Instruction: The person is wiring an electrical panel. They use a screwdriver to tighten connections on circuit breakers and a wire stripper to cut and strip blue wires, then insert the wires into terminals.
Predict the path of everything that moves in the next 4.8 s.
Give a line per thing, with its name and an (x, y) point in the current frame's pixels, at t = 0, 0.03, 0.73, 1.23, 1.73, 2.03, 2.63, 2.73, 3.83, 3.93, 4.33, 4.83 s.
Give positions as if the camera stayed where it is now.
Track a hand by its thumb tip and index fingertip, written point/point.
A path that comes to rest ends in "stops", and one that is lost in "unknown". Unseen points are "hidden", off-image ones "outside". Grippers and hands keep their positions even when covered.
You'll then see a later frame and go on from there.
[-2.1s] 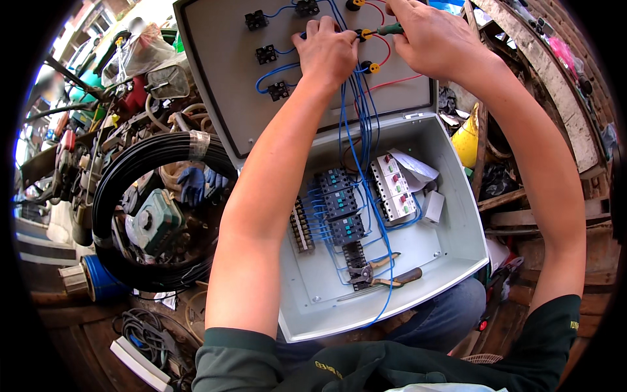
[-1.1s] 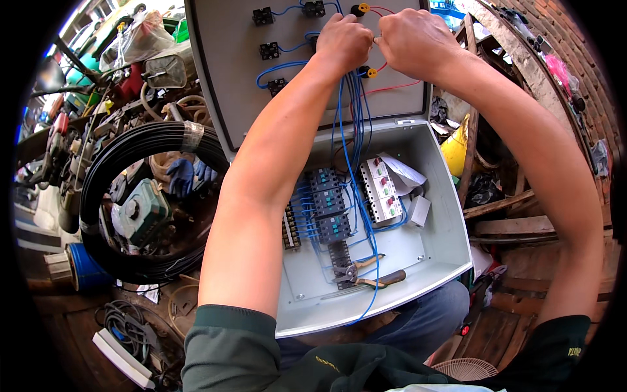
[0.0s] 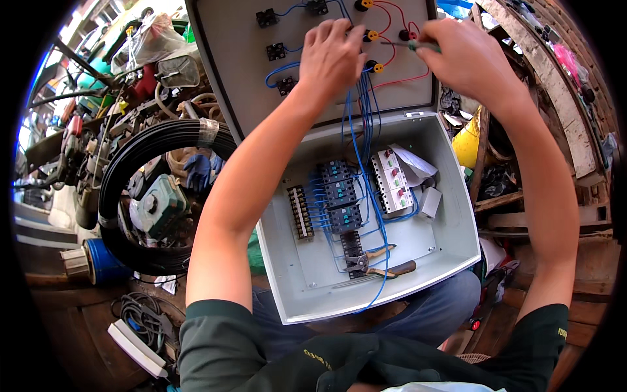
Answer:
small green-handled screwdriver: (411, 44) (434, 85) (418, 239) (416, 230) stops
long blue wire: (366, 181) (366, 182) (303, 177) (287, 159) (299, 153) (317, 148) (312, 150) (314, 148) (279, 147) (272, 147) (272, 145) (268, 140)
left hand: (367, 55)/(357, 38) (364, 69)/(348, 51) (302, 36)/(296, 35) (309, 31)/(304, 29) (335, 36)/(333, 30) (340, 25)/(331, 21) (343, 28)/(325, 23) (344, 27)/(325, 21) (286, 46)/(286, 34) (277, 43)/(280, 32) (274, 39)/(277, 32) (266, 45)/(270, 40)
right hand: (428, 62)/(435, 59) (441, 90)/(447, 87) (424, 235)/(426, 232) (353, 42)/(355, 36) (350, 40)/(347, 38) (349, 39)/(347, 39) (371, 44)/(369, 33) (363, 40)/(362, 31) (342, 35)/(337, 29) (342, 34)/(334, 27) (350, 40)/(334, 25) (312, 53)/(317, 45)

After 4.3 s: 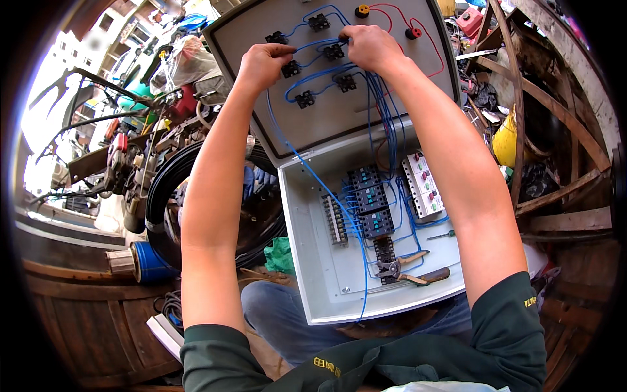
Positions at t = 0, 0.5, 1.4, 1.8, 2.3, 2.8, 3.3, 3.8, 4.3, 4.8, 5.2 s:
long blue wire: (299, 157) (293, 153) (293, 149) (289, 142) (292, 146) (301, 151) (314, 154) (390, 215) (391, 212) (401, 218) (325, 72)
left hand: (286, 58)/(290, 51) (281, 65)/(284, 59) (281, 71)/(300, 58) (276, 71)/(296, 56) (278, 73)/(290, 62) (278, 72)/(293, 60) (277, 69)/(295, 55) (278, 67)/(292, 56) (276, 68)/(291, 55) (285, 79)/(286, 70) (316, 111)/(318, 102)
right hand: (357, 48)/(341, 35) (321, 68)/(325, 59) (348, 39)/(337, 38) (353, 42)/(336, 41) (355, 41)/(340, 43) (274, 99)/(290, 89) (267, 94)/(274, 101) (296, 70)/(297, 67) (293, 67)/(294, 65) (297, 74)/(297, 70) (332, 103)/(330, 99)

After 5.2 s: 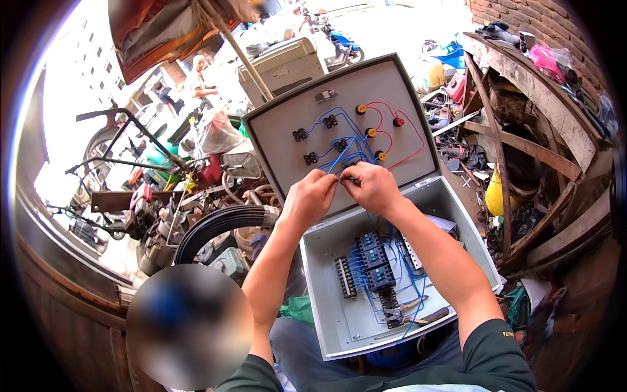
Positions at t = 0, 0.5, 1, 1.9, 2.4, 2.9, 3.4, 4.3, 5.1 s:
wire stripper pliers: (404, 314) (404, 314) (405, 314) (392, 239) (362, 204) (362, 202) (367, 195) (368, 190) (365, 188)
long blue wire: (341, 159) (393, 208) (370, 193) (366, 184) (368, 188) (349, 172) (345, 163) stops
left hand: (335, 187)/(336, 181) (341, 193)/(341, 189) (340, 192)/(341, 189) (345, 188)/(344, 183) (349, 191)/(348, 186) (348, 193)/(347, 188) (337, 183)/(341, 181) (344, 186)/(349, 180) (344, 188)/(349, 182)
right hand: (346, 182)/(344, 178) (462, 222)/(465, 221) (414, 333)/(415, 313) (389, 254)/(385, 244) (354, 222)/(355, 215) (356, 219)/(358, 216) (369, 212)/(376, 192) (380, 202)/(381, 183) (378, 200)/(377, 182)

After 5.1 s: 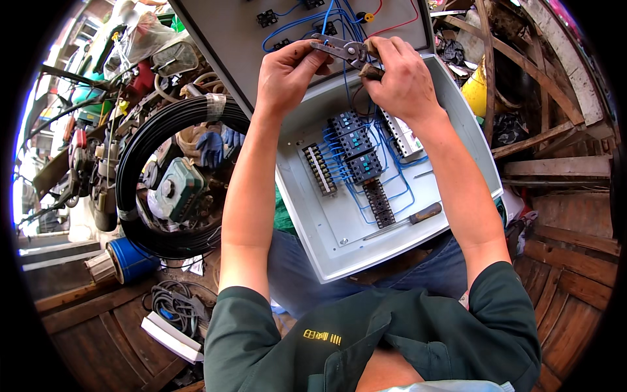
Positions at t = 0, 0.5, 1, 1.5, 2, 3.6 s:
wire stripper pliers: (355, 53) (357, 54) (362, 49) (480, 126) (417, 192) (412, 196)
left hand: (322, 52)/(328, 45) (325, 51)/(330, 47) (336, 43)/(335, 42) (302, 43)/(302, 41) (291, 44)/(291, 37) (266, 18)/(266, 10)
right hand: (370, 69)/(371, 47) (371, 71)/(373, 52) (370, 70)/(372, 54) (485, 134)/(482, 98) (423, 209)/(412, 190) (439, 223)/(441, 208)

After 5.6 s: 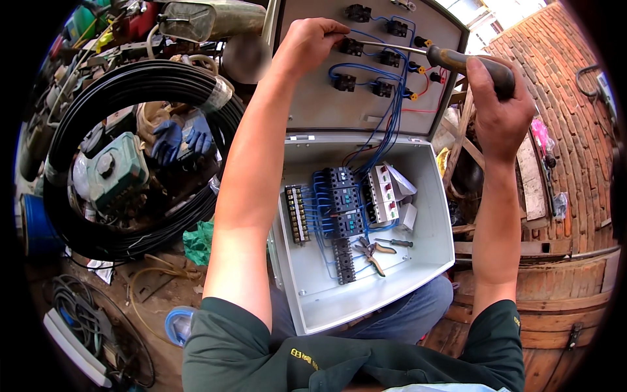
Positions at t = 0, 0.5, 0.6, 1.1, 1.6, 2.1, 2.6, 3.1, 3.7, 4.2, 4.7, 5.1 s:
large brown-handled screwdriver: (436, 56) (424, 56) (416, 60) (406, 62) (404, 66) (405, 68) (406, 70) (401, 71) (395, 69) (398, 72) (459, 113) (458, 238)
left hand: (342, 37)/(346, 29) (340, 37)/(344, 29) (340, 36)/(345, 29) (342, 37)/(344, 31) (340, 38)/(346, 33) (340, 38)/(346, 32) (340, 40)/(348, 33) (344, 36)/(345, 31) (340, 34)/(341, 30) (344, 35)/(343, 31) (340, 39)/(340, 34) (336, 43)/(333, 39)
right hand: (470, 60)/(475, 61) (457, 65)/(468, 59) (449, 73)/(462, 62) (436, 82)/(452, 63) (434, 86)/(451, 69) unknown

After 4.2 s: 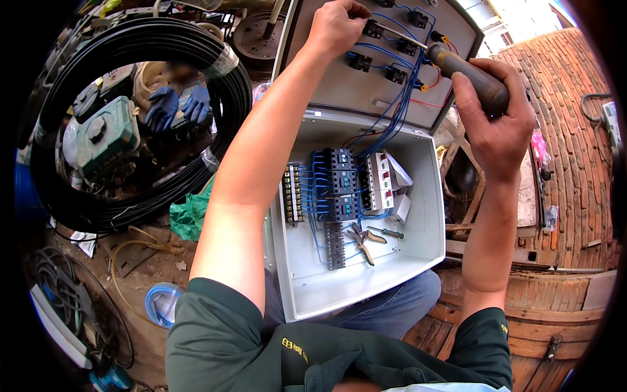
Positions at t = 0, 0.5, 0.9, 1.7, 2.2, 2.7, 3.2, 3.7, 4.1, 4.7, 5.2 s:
large brown-handled screwdriver: (435, 54) (487, 105) (457, 232) (358, 258) (358, 258) (358, 258) (358, 258) (358, 258) (358, 258) hidden hidden
wire stripper pliers: (362, 238) (362, 238) (362, 238) (362, 238) (362, 238) (356, 235) (415, 214) (412, 285) (386, 286) (380, 299) (375, 299)
short blue wire piece: hidden hidden hidden hidden hidden (371, 338) (371, 295) (335, 299) (339, 296) (352, 291) (352, 290)
left hand: (363, 17)/(362, 13) (358, 20)/(359, 16) (355, 23)/(353, 18) (282, 335)/(276, 332) (264, 309)/(265, 307) (377, 351)/(378, 344) (367, 305)/(364, 301) (355, 272)/(353, 266) (351, 281)/(348, 273) (351, 299)/(354, 288) (348, 301)/(351, 293)
right hand: (456, 77)/(472, 63) (520, 135)/(527, 123) (484, 224)/(478, 221) (379, 236)/(378, 223) (406, 229)/(406, 218) (368, 244)/(368, 229) (410, 228)/(410, 222) (386, 295)/(401, 279) (373, 299)/(395, 267) (373, 307)/(393, 281) (371, 308)/(387, 282)

